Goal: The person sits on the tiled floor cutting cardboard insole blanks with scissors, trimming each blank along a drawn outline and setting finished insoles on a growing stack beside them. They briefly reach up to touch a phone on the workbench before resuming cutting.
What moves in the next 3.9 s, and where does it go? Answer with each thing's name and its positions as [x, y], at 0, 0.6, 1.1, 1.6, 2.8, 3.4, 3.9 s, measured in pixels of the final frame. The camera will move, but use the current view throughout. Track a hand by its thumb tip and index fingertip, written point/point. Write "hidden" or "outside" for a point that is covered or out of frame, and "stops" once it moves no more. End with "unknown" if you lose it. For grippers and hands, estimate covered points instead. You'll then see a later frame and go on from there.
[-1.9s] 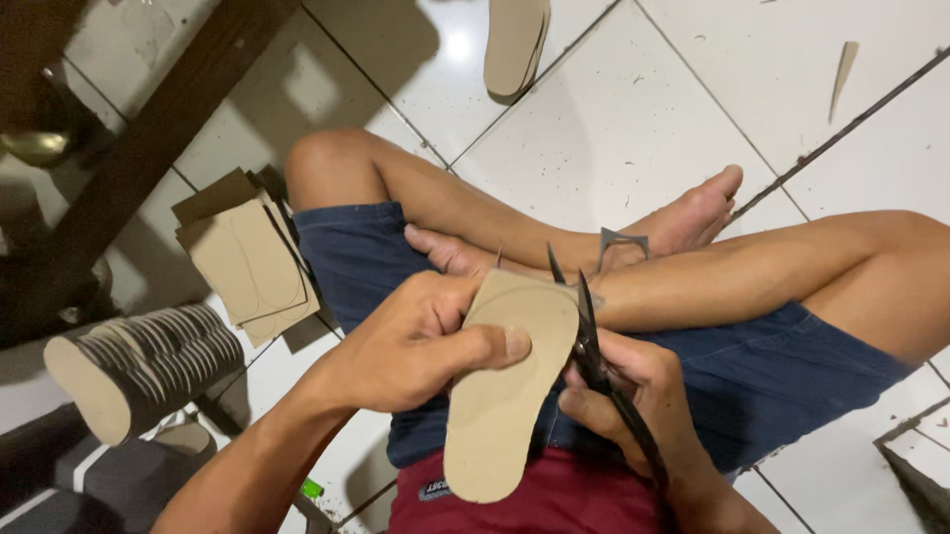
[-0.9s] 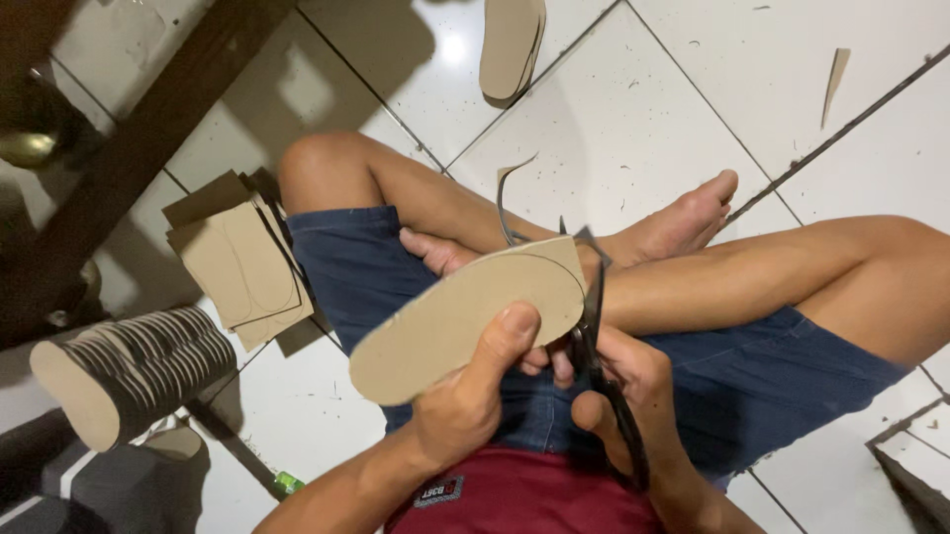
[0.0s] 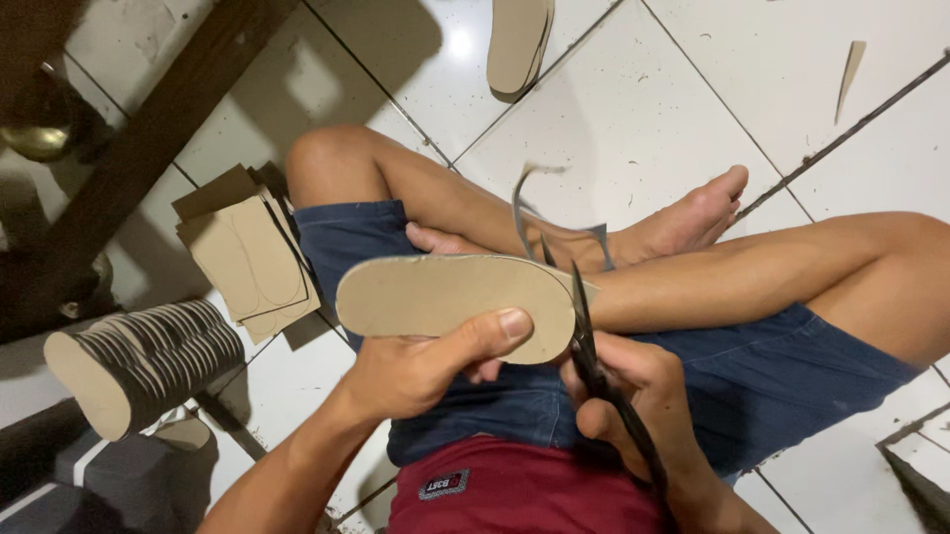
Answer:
black scissors: [585, 349] [579, 359] [579, 360] [578, 365] [651, 256] [622, 257] [597, 120]
tan insole with grey back: [456, 304] [459, 314] [462, 306] [462, 302] [546, 251] [560, 265] [532, 27]
thin grey offcut strip: [564, 233] [552, 252] [562, 251] outside stops
left hand: [513, 314]/[521, 323] [513, 337]/[510, 338] [502, 346]/[508, 338] [497, 344]/[507, 333] [532, 276]/[550, 240] [520, 268]/[523, 238] [542, 258]/[545, 194]
right hand: [587, 416]/[558, 371] [583, 430]/[558, 378] [579, 446]/[578, 407] [563, 433]/[589, 411] [602, 293]/[597, 275] [626, 282]/[583, 284] [560, 112]/[580, 117]

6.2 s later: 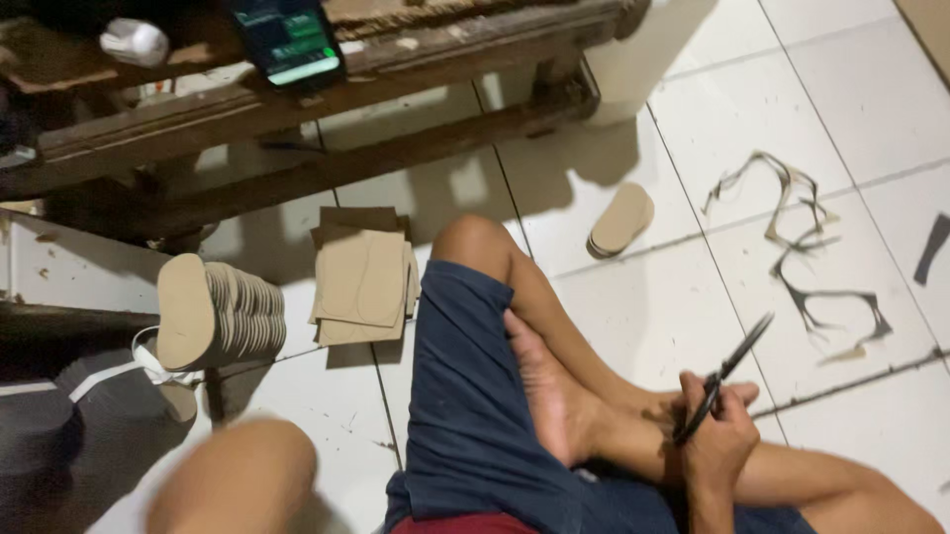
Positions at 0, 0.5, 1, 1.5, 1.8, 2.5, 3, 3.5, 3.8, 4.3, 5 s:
black scissors: [712, 389] [719, 376] [708, 373] [663, 355] [638, 345] [588, 324] [585, 316] [565, 338] [570, 352] [575, 363] [752, 411]
tan insole blank with grey back: [361, 276] [361, 276] [361, 276] [361, 276] [361, 276] [361, 276] [361, 276] [361, 276] [361, 276] [368, 278] [657, 426]
right hand: [689, 378]/[689, 385] [685, 361]/[697, 371] [577, 341]/[591, 345] [525, 319]/[538, 320] [530, 319]/[543, 318] [533, 317]/[544, 313] [530, 311]/[541, 306] [522, 320]/[532, 311] [511, 333]/[516, 321] [550, 372]/[553, 359] [685, 449]/[693, 410]

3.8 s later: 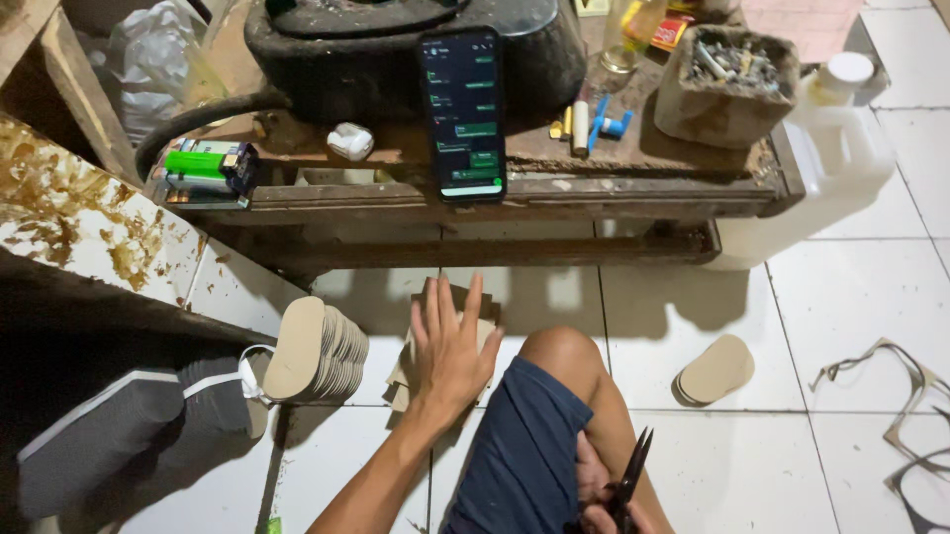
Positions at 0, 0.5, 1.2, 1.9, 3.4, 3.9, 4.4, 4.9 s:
black scissors: [623, 492] [625, 505] outside outside outside outside outside outside
tan insole blank with grey back: [423, 363] [443, 353] outside [750, 482] outside outside outside outside
tan blank with trailing strip: hidden hidden hidden [843, 518] outside outside outside outside
left hand: [500, 334]/[475, 279] [486, 371]/[463, 312] outside outside outside outside outside outside
right hand: [565, 449]/[572, 437] [595, 505]/[600, 490] outside outside outside outside outside outside

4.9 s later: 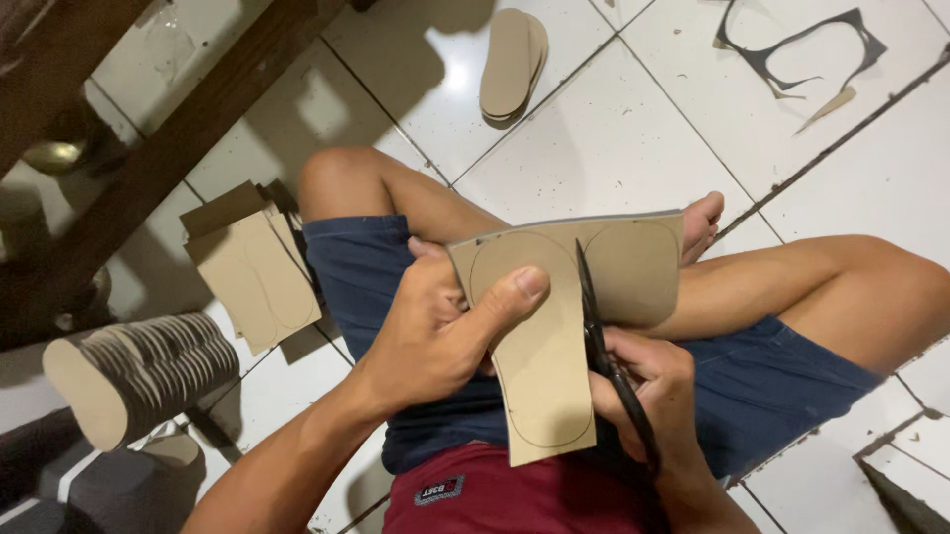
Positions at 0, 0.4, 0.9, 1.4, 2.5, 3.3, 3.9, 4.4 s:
black scissors: [597, 344] [590, 338] [593, 344] [583, 350] [592, 337] [590, 351] [578, 349] [582, 354]
tan insole blank with grey back: [534, 338] [525, 354] [517, 370] [484, 379] [470, 321] [462, 310] [443, 275] [465, 264]
tan blank with trailing strip: [632, 270] [634, 284] [637, 293] [613, 324] [628, 306] [610, 283] [561, 278] [539, 255]
left hand: [532, 285]/[548, 307] [538, 293]/[547, 311] [547, 307]/[551, 329] [529, 333]/[491, 350] [531, 303]/[555, 307] [517, 309]/[530, 310] [507, 313]/[504, 309] [476, 284]/[470, 311]
right hand: [577, 366]/[576, 349] [571, 370]/[579, 362] [569, 379]/[576, 365] [562, 400]/[576, 389] [592, 393]/[561, 350] [593, 404]/[557, 350] [582, 422]/[560, 378] [583, 421]/[560, 368]

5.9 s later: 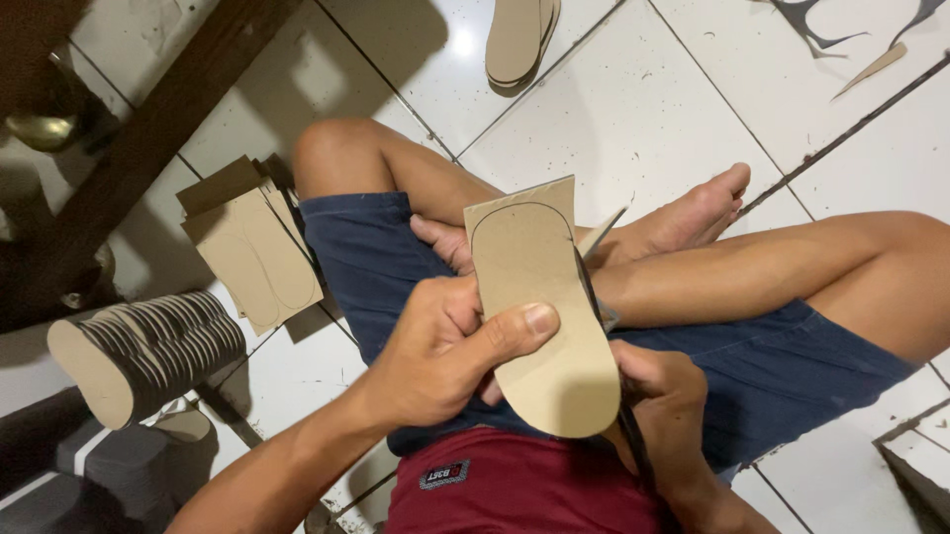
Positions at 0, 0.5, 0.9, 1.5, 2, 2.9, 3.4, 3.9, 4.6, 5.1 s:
black scissors: [616, 378] [607, 326] [608, 327] [599, 354] [594, 355] [598, 325] [596, 338] [593, 341] [584, 348] [605, 338]
tan insole blank with grey back: [540, 314] [562, 352] [569, 371] [541, 392] [515, 408] [482, 332] [475, 324] [459, 295] [456, 278] [461, 272]
tan blank with trailing strip: [597, 245] [606, 240] [575, 235] [589, 255] [544, 265] [578, 242] [545, 254] [532, 252] [521, 224] [546, 168]
left hand: [538, 313]/[557, 329] [539, 310]/[561, 297] [545, 324]/[567, 317] [543, 332]/[570, 336] [538, 347]/[558, 359] [527, 301]/[563, 300] [526, 304]/[557, 300] [522, 300]/[521, 329] [520, 312]/[511, 320] [513, 303]/[526, 281]
right hand: [568, 389]/[577, 371] [585, 369]/[581, 369] [575, 373]/[568, 342] [568, 381]/[567, 364] [552, 398]/[552, 357] [595, 395]/[566, 333] [601, 405]/[563, 348] [598, 409]/[557, 355] [596, 423]/[557, 367] [582, 403]/[582, 379]

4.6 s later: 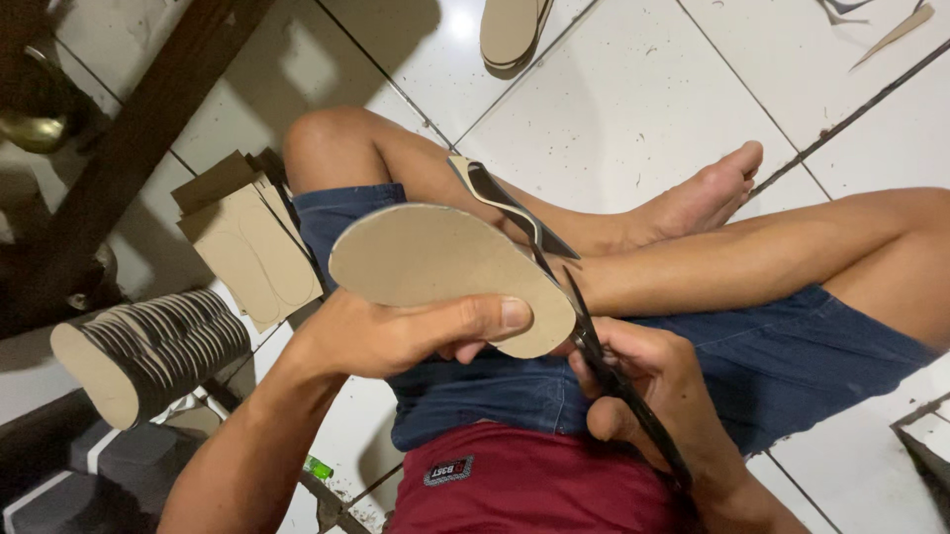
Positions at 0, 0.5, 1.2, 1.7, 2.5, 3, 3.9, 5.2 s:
black scissors: [588, 341] [610, 329] [661, 293] [639, 263] [708, 266] [764, 229] [668, 197] [624, 336]
tan insole blank with grey back: [451, 276] [457, 270] [570, 258] [599, 277] [670, 226] [681, 184] outside outside
tan blank with trailing strip: [520, 215] [545, 155] [545, 155] [545, 155] [545, 155] [550, 156] [569, 174] [536, 385]
left hand: [519, 308]/[511, 316] [513, 298]/[526, 275] [551, 283]/[569, 258] [561, 242]/[584, 203] [612, 233]/[624, 248] [581, 207]/[590, 186] [508, 219]/[502, 196] [551, 283]/[549, 310]
right hand: [600, 419]/[561, 360] [587, 396]/[587, 369] [606, 316]/[603, 298] [619, 299]/[588, 294] [655, 264]/[645, 260] [691, 241]/[690, 230] [611, 221]/[593, 211] [579, 338]/[578, 318]

